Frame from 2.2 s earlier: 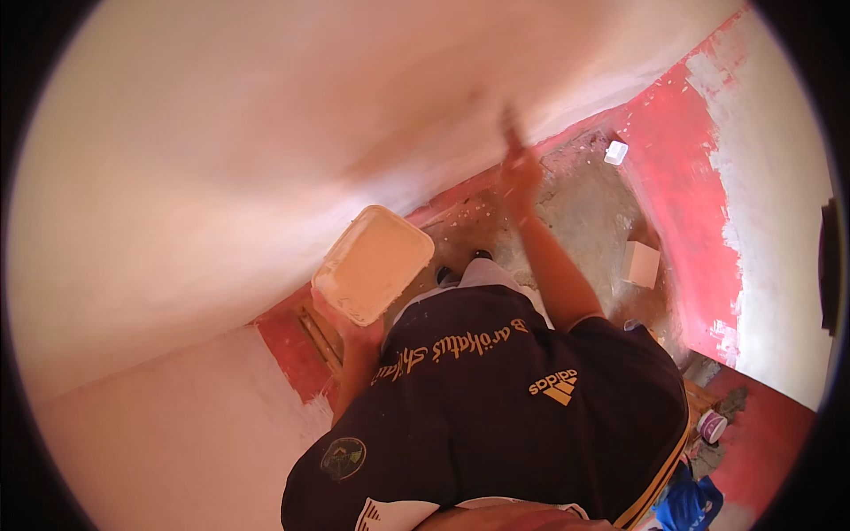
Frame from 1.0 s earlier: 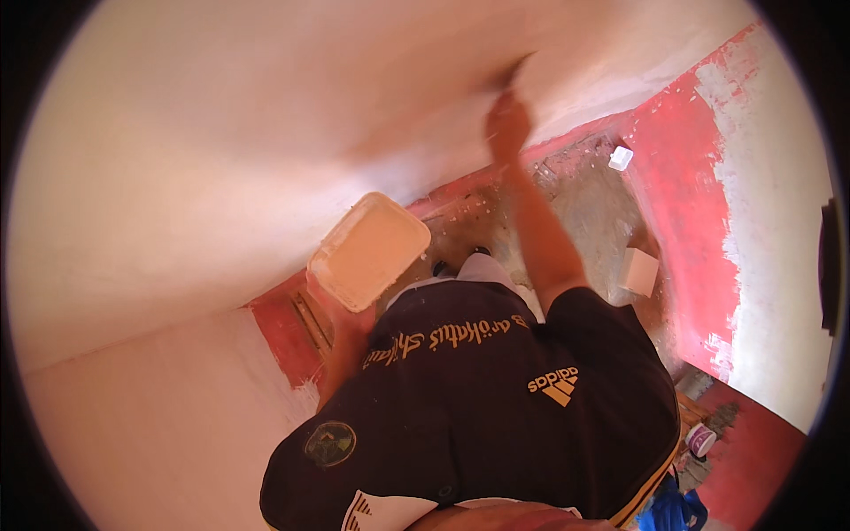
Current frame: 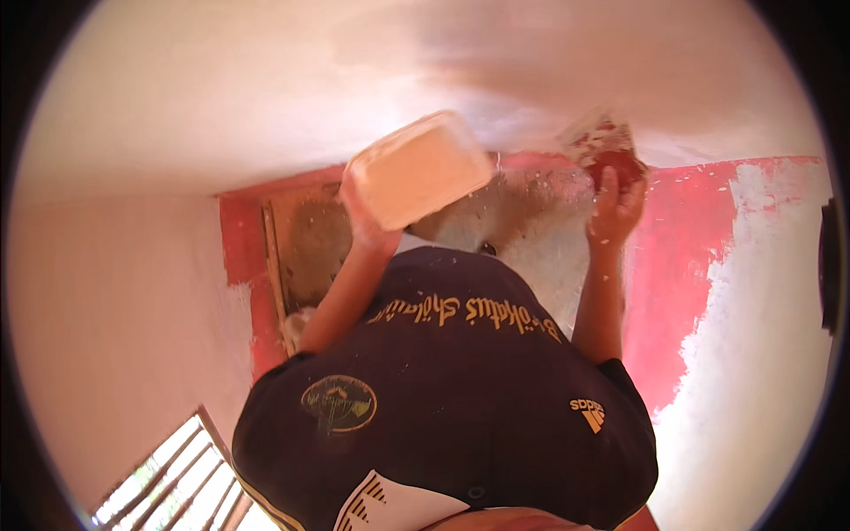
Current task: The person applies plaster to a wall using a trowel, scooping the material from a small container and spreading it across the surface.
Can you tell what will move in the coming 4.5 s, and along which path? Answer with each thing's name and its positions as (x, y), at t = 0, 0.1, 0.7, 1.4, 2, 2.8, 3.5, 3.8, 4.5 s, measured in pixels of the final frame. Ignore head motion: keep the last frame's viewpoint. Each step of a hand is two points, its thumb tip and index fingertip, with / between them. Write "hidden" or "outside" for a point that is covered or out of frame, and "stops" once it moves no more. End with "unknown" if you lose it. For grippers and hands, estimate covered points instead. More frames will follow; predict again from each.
rectangular plastic plaster container: (420, 170) (486, 170) (573, 189) (552, 190) (547, 191) (550, 180) (513, 157) (484, 156) (371, 148)
red-handled plaster scraper: (604, 149) (641, 160) (598, 193) (561, 192) (555, 201) (560, 176) (602, 108) (559, 129) (614, 84)
left hand: (351, 168)/(378, 146) (409, 156)/(440, 137) (526, 148)/(551, 144) (502, 153)/(536, 149) (496, 155)/(531, 149) (497, 137)/(531, 138) (453, 153)/(478, 133) (423, 163)/(444, 140) (311, 132)/(346, 120)
right hand: (606, 171)/(611, 158) (648, 186)/(658, 167) (627, 187)/(610, 163) (585, 185)/(560, 163) (579, 194)/(550, 175) (580, 166)/(560, 135) (615, 127)/(623, 108) (580, 145)/(576, 123) (620, 96)/(622, 88)

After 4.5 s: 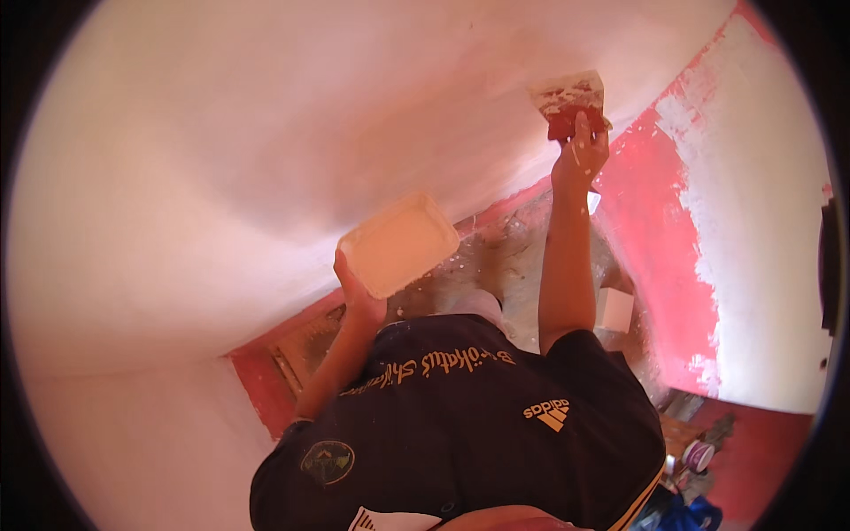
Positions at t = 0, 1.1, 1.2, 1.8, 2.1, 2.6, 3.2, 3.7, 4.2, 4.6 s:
rectangular plastic plaster container: (398, 246) (344, 263) (344, 261) (331, 270) (311, 279) (307, 285) (313, 276) (313, 274) (314, 277) (308, 278)
red-handled plaster scraper: (572, 106) (567, 89) (579, 86) (544, 62) (588, 83) (525, 94) (583, 94) (603, 84) (578, 86) (467, 141)
left hand: (336, 249)/(362, 229) (290, 268)/(319, 245) (289, 270)/(321, 244) (277, 273)/(308, 254) (309, 298)/(294, 269) (306, 304)/(268, 280) (297, 299)/(285, 269) (278, 286)/(287, 262) (330, 307)/(288, 271) (288, 302)/(276, 277)
right hand: (581, 113)/(578, 106) (565, 101)/(556, 107) (581, 92)/(572, 101) (535, 81)/(535, 88) (587, 92)/(579, 90) (536, 109)/(523, 102) (592, 99)/(584, 101) (613, 87)/(601, 92) (586, 97)/(577, 97) (460, 160)/(452, 157)

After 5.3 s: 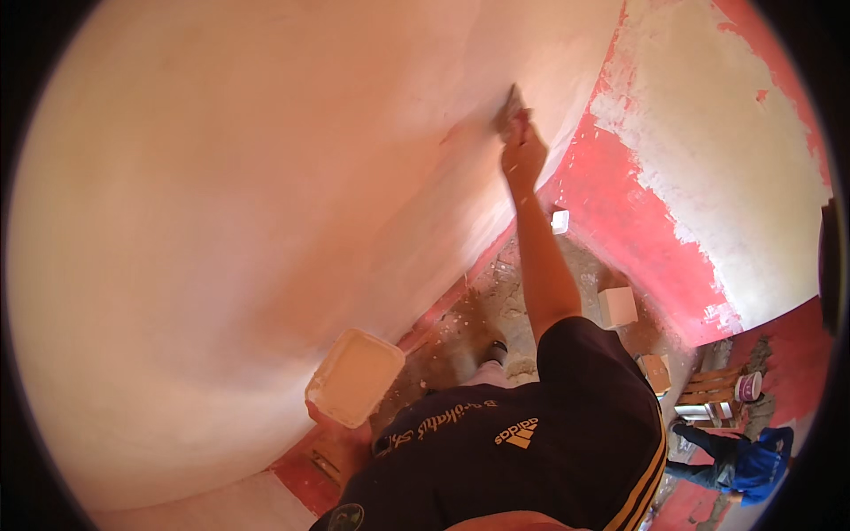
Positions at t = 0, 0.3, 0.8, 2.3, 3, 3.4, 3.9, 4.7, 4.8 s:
rectangular plastic plaster container: (355, 378) (351, 380) (351, 381) (351, 382) (353, 381) (355, 378) (362, 372) (420, 322) (425, 314)
red-handled plaster scraper: (514, 114) (422, 235) (430, 221) (417, 230) (419, 274) (471, 167) (550, 161) (529, 158) (507, 149)
left hand: (340, 398)/(319, 379) (324, 407)/(321, 382) (305, 404)/(321, 375) (368, 404)/(318, 387) (345, 399)/(318, 386) (350, 395)/(327, 376) (361, 390)/(316, 377) (390, 330)/(382, 321) (382, 334)/(385, 314)
right hand: (509, 130)/(507, 138) (436, 244)/(433, 247) (447, 232)/(445, 232) (422, 248)/(426, 248) (432, 281)/(434, 274) (465, 190)/(463, 197) (552, 157)/(551, 167) (531, 164)/(529, 170) (506, 164)/(506, 172)

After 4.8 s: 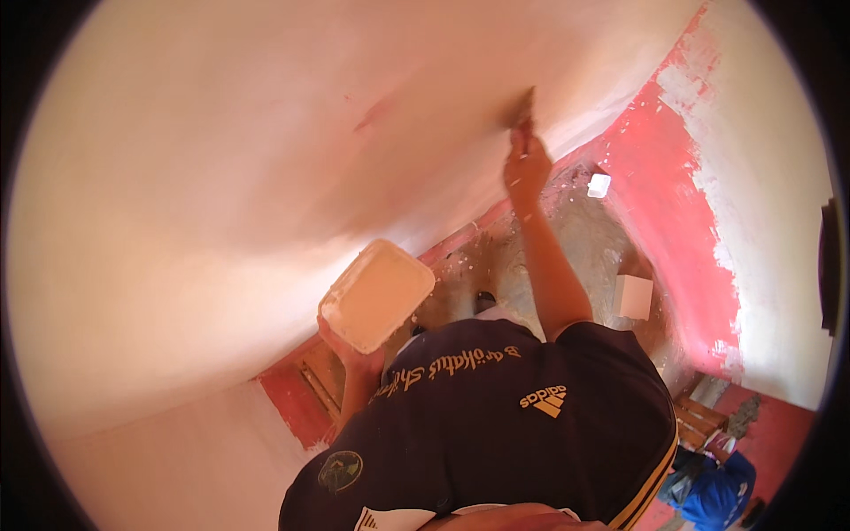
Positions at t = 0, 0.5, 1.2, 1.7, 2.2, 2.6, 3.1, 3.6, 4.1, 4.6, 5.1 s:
rectangular plastic plaster container: (377, 296) (432, 245) (477, 217) (472, 224) (480, 231) (476, 238) (469, 245) (462, 244) (449, 253) (434, 255) (410, 274)
red-handled plaster scraper: (525, 113) (540, 141) (491, 198) (471, 225) (475, 230) (475, 235) (466, 239) (455, 236) (441, 230) (463, 192) (487, 132)
left hand: (325, 313)/(339, 288) (380, 265)/(387, 241) (409, 211)/(440, 192) (405, 220)/(438, 199) (415, 224)/(447, 207) (415, 229)/(446, 212) (404, 234)/(434, 217) (399, 232)/(431, 218) (391, 246)/(417, 230) (371, 261)/(401, 241) (352, 271)/(386, 255)
right hand: (518, 133)/(518, 140) (559, 147)/(563, 125) (501, 185)/(471, 167) (478, 213)/(450, 207) (487, 219)/(460, 214) (481, 226)/(455, 221) (476, 229)/(450, 223) (461, 224)/(436, 217) (441, 213)/(416, 204) (483, 186)/(477, 167) (509, 142)/(512, 126)

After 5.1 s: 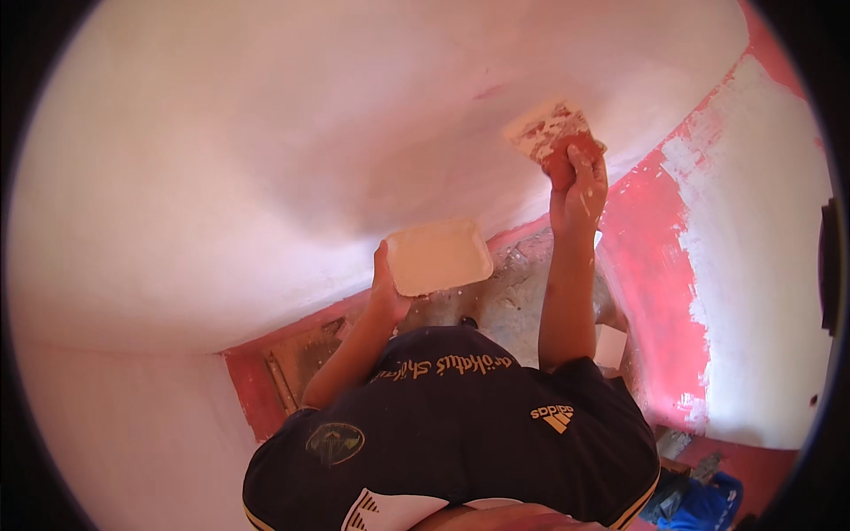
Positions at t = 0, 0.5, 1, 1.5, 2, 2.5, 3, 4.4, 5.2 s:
rectangular plastic plaster container: (440, 258) (373, 287) (352, 296) (337, 301) (328, 300) (322, 300) (332, 301) (467, 275) (481, 272)
red-handled plaster scraper: (554, 138) (414, 91) (481, 89) (484, 87) (473, 114) (435, 108) (531, 58) (488, 263) (473, 265)
left hand: (386, 240)/(418, 236) (334, 277)/(356, 269) (309, 282)/(333, 278) (288, 291)/(318, 283) (284, 296)/(308, 283) (275, 296)/(298, 284) (279, 299)/(308, 283) (404, 272)/(431, 252) (423, 262)/(451, 242)
right hand: (570, 149)/(572, 139) (400, 102)/(405, 83) (465, 104)/(476, 87) (464, 117)/(468, 112) (453, 143)/(452, 146) (422, 139)/(424, 156) (527, 73)/(521, 78) (507, 254)/(497, 231) (500, 259)/(475, 253)

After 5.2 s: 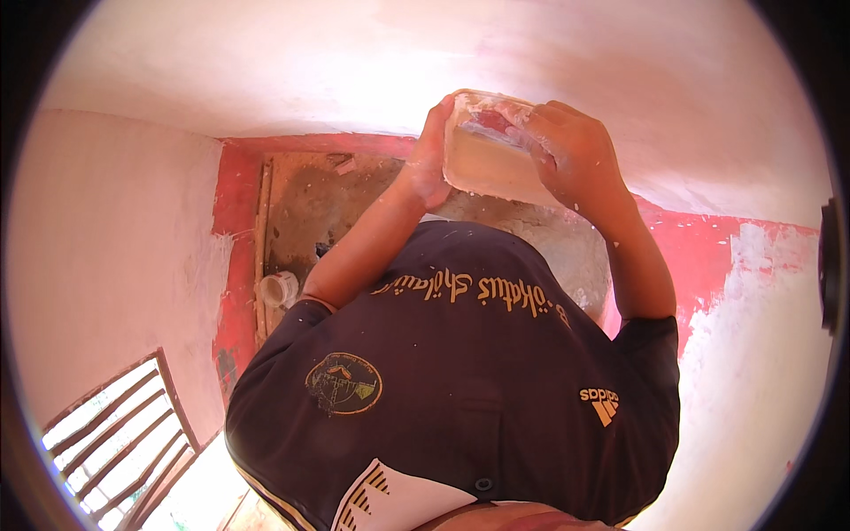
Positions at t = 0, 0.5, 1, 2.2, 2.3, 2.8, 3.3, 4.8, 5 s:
rectangular plastic plaster container: (502, 149) (503, 140) (510, 151) (463, 142) (460, 144) (445, 144) (442, 150) (452, 154) (447, 155)
red-handled plaster scraper: (497, 123) (487, 149) (517, 137) (704, 118) (705, 119) (727, 158) (737, 148) (727, 155) (590, 61)
left hand: (445, 95)/(491, 100) (447, 89)/(489, 99) (454, 92)/(497, 105) (411, 105)/(441, 108) (409, 107)/(439, 108) (392, 112)/(431, 115) (393, 114)/(430, 120) (404, 120)/(438, 126) (399, 120)/(437, 128)
right hand: (532, 139)/(507, 110) (515, 157)/(501, 144) (528, 121)/(513, 105) (694, 123)/(701, 124) (693, 119)/(701, 121) (710, 148)/(715, 147) (726, 143)/(728, 140) (715, 150)/(716, 146) (618, 97)/(632, 88)

